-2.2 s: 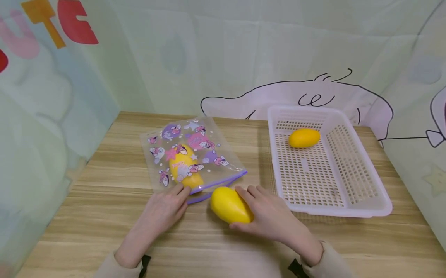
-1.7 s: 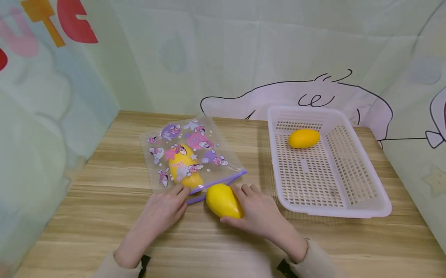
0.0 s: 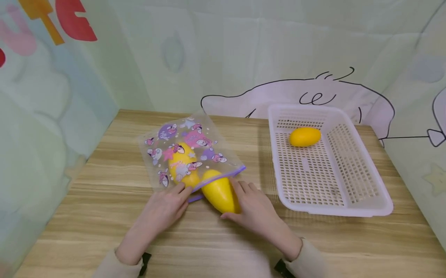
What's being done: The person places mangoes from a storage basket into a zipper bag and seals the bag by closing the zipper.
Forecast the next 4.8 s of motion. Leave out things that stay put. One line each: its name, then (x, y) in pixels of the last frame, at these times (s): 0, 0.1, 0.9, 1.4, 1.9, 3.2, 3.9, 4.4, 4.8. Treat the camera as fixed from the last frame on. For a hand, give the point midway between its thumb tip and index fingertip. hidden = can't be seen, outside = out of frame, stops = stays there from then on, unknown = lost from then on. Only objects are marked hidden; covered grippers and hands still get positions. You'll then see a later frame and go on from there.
large yellow mango: (220, 192) (221, 194) (221, 195) (217, 192) (215, 188) (215, 181) (215, 173) (214, 168) (213, 165)
right hand: (217, 196) (220, 200) (226, 208) (219, 207) (214, 206) (215, 221) (212, 212) (210, 207) (209, 202)

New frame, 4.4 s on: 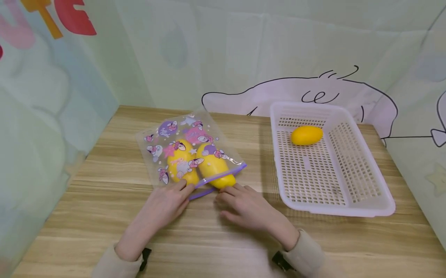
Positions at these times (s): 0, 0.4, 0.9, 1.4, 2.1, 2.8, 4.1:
large yellow mango: (215, 166) (214, 163) (214, 159) stops
right hand: (210, 205) (209, 200) (210, 196) (208, 194) (209, 196) (214, 201) (234, 204)

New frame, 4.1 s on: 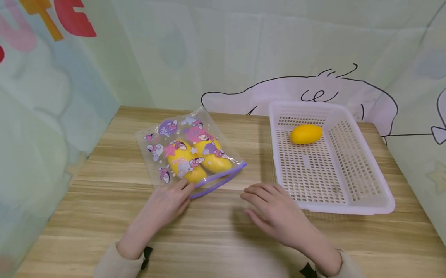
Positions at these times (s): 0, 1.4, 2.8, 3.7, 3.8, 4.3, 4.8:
right hand: (234, 202) (263, 200) (282, 175) (291, 153) (292, 152) (294, 142) (291, 137)

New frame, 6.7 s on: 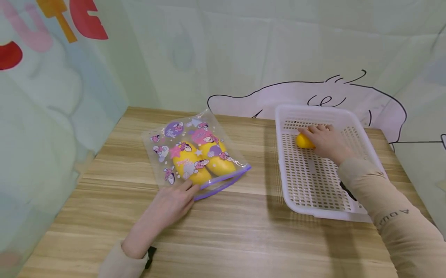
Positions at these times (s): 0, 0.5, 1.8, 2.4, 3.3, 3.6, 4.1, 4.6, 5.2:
orange-yellow mango: (311, 140) (312, 141) (312, 147) (314, 148) (314, 156) (314, 156) (313, 161) (312, 164) (309, 168)
right hand: (297, 138) (297, 140) (299, 146) (300, 148) (300, 155) (301, 157) (300, 160) (298, 164) (295, 167)

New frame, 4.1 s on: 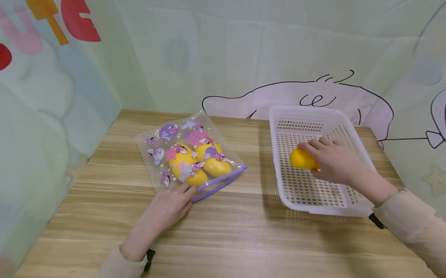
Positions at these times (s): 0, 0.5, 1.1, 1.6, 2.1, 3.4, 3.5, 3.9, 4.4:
orange-yellow mango: (307, 159) (306, 162) (304, 166) (299, 170) (292, 172) (275, 179) (273, 180) (264, 186) (249, 196)
right hand: (294, 159) (293, 163) (290, 166) (286, 169) (279, 171) (262, 177) (260, 179) (251, 184) (236, 196)

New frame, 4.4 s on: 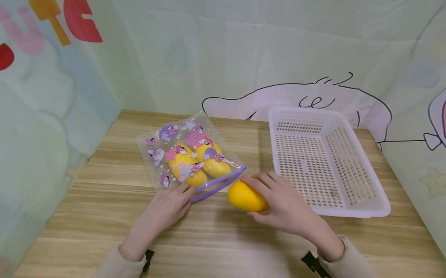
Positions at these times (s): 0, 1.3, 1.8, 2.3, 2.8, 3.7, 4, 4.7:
orange-yellow mango: (249, 196) (227, 202) (223, 196) (221, 194) (221, 192) (222, 194) (222, 192) (219, 191)
right hand: (236, 196) (215, 200) (213, 193) (211, 191) (211, 188) (221, 194) stops

